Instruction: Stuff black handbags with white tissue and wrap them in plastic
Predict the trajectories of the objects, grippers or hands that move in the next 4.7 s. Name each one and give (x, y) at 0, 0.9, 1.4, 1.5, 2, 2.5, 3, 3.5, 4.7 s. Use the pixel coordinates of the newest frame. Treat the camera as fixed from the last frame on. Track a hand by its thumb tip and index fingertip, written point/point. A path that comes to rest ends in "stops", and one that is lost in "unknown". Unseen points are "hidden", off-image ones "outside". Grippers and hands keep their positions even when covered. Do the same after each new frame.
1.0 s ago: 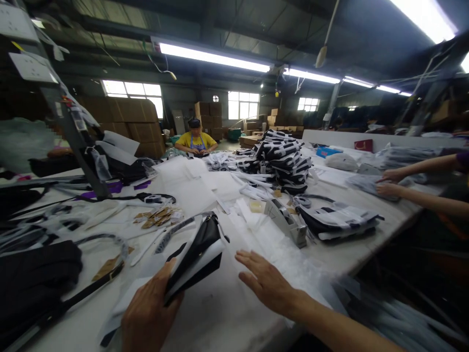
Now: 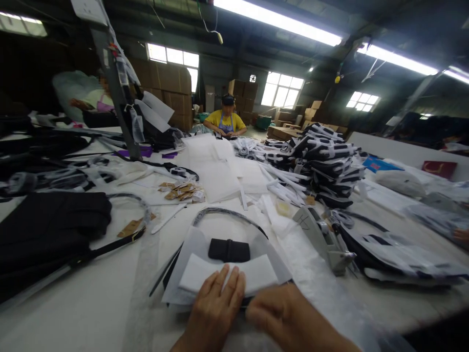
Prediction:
translucent plastic wrapping strip: (242, 323) (243, 219) (248, 267) (246, 268) (245, 282) (257, 308) (259, 311) (256, 347) (252, 278)
left hand: (237, 300)/(247, 279) (243, 301)/(255, 281) (238, 297)/(247, 278) (236, 295)/(246, 276) (233, 292)/(247, 274) (242, 303)/(254, 286) (251, 315)/(261, 302) (253, 312)/(254, 306) (248, 301)/(249, 284)
right hand: (250, 306)/(251, 323) (239, 223)/(240, 221) (256, 280)/(252, 285) (253, 288)/(248, 297) outside outside (276, 346)/(257, 336) outside (255, 282)/(265, 287)

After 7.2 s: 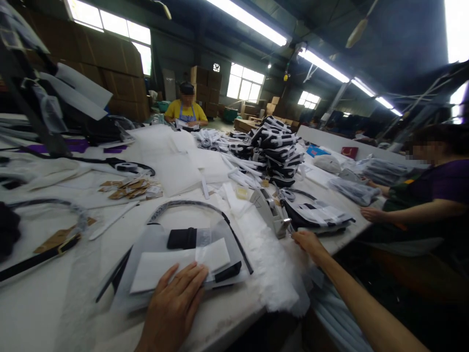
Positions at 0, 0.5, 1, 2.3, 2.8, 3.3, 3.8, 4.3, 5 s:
black handbag wrapped in white tissue and foam: (182, 260) (182, 260) (182, 260) (182, 260) (182, 260) (184, 260) (189, 246) (192, 242) (186, 225)
translucent plastic wrapping strip: (207, 254) (203, 259) (199, 251) (199, 251) (199, 251) (200, 253) (207, 240) (206, 234) (188, 223)
left hand: (200, 285)/(211, 270) (200, 286)/(210, 272) (200, 286)/(209, 271) (163, 290)/(179, 271) (140, 305)/(162, 283) (139, 301)/(163, 281) (144, 277)/(170, 259) (139, 264)/(157, 242) (133, 260)/(142, 234)
right hand: (287, 230)/(296, 241) (206, 260)/(207, 257) (203, 256)/(201, 241) (204, 286)/(189, 270) (180, 300)/(173, 273) (175, 291)/(167, 275) (176, 273)/(171, 251) (179, 281)/(177, 255) outside/(181, 287)

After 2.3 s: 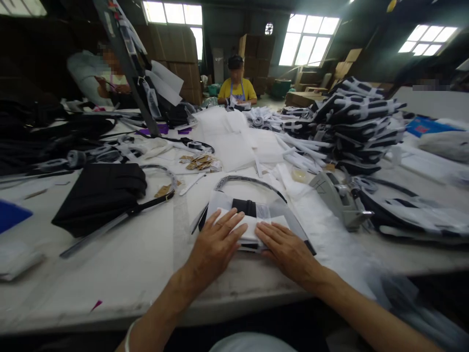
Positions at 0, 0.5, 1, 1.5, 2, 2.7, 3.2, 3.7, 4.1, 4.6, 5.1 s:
black handbag wrapped in white tissue and foam: (248, 224) (248, 224) (247, 223) (253, 213) (259, 209) (252, 194) (255, 218) stops
translucent plastic wrapping strip: (264, 217) (264, 217) (264, 221) (273, 211) (279, 204) (260, 192) (269, 217) (264, 212) stops
translucent plastic wrapping strip: hidden hidden hidden hidden hidden (254, 234) (264, 187) (255, 181) (241, 178) (243, 186) (238, 193)
left hand: (236, 240)/(248, 230) (218, 245)/(233, 236) (217, 242)/(232, 234) (220, 227)/(239, 220) (217, 217)/(230, 203) (212, 213)/(219, 195) (226, 241)/(240, 230) (231, 243)/(240, 231) (227, 238)/(242, 229) (229, 237)/(243, 228) (231, 234)/(243, 227)
right hand: (265, 249)/(253, 232) (245, 252)/(240, 231) (240, 245)/(235, 231) (240, 231)/(237, 213) (251, 237)/(250, 216) (235, 284)/(242, 244) (264, 196)/(263, 200) (257, 197)/(256, 194) (246, 188)/(242, 188) (250, 183)/(243, 183) (246, 191)/(233, 183)

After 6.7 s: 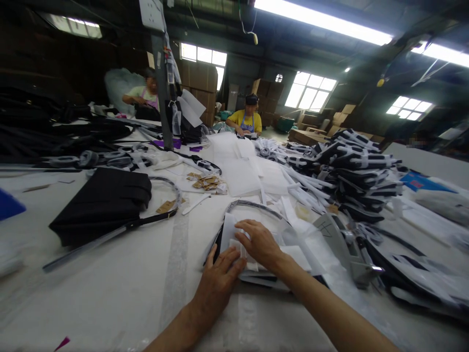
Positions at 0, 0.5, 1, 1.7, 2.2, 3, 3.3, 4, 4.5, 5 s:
translucent plastic wrapping strip: (248, 251) (238, 241) (241, 241) (242, 245) (247, 254) (248, 301) (250, 266) (250, 263) (249, 259) (246, 250)
left hand: (235, 269)/(246, 261) (232, 270)/(247, 259) (234, 271)/(248, 260) (236, 271)/(248, 263) (234, 273)/(249, 266) (241, 278)/(253, 272) (241, 282)/(252, 270) (245, 260)/(248, 267) (246, 267)/(254, 265) (252, 277)/(256, 260)
right hand: (239, 232)/(236, 228) (229, 222)/(230, 217) (232, 221)/(237, 219) (235, 219)/(236, 222) (260, 283)/(253, 282) outside (252, 267)/(249, 272) (245, 243)/(251, 247) (245, 243)/(252, 245) (304, 223)/(303, 228)

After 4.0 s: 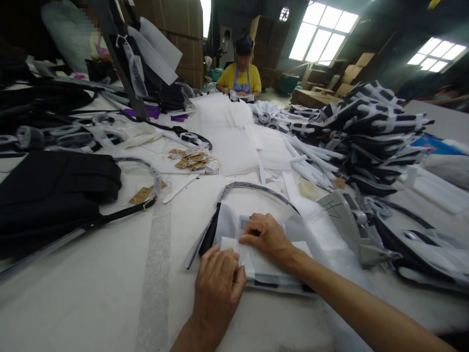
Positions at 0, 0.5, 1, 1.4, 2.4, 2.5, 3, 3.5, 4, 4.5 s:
translucent plastic wrapping strip: (245, 254) (245, 251) (243, 244) (243, 239) (241, 245) (241, 248) (242, 245) (244, 253) stops
left hand: (238, 263)/(241, 271) (239, 273)/(249, 267) (247, 278)/(251, 260) (246, 279)/(253, 261) (245, 277)/(250, 258) (246, 277)/(249, 258) (246, 276)/(248, 257) (245, 275)/(247, 257) (248, 280)/(249, 261) (163, 186)/(166, 184)
right hand: (239, 236)/(246, 240) (238, 234)/(248, 236) (315, 214)/(311, 218) (388, 239)/(382, 248) unknown

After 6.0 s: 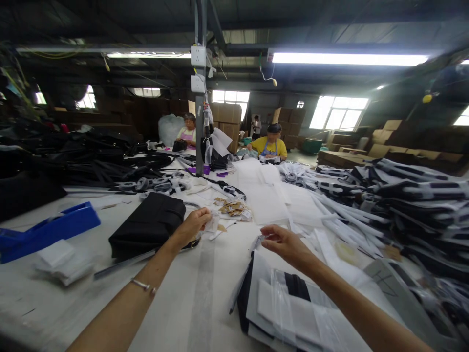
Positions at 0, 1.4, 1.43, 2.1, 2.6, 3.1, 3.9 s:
brown paper hang tag: (198, 236) (286, 267) (286, 267) (276, 262) (271, 259) (277, 259) (263, 239)
left hand: (213, 213)/(213, 220) (285, 265)/(288, 250) (288, 264)/(289, 256) (246, 252)/(249, 257) (252, 254)/(257, 246) (247, 246)/(247, 248) (255, 240)/(256, 234)
right hand: (262, 242)/(260, 233) (275, 240)/(277, 250) (276, 238)/(278, 248) (278, 244)/(287, 248) (257, 254)/(259, 259) (270, 257)/(263, 254) (263, 234)/(265, 236)

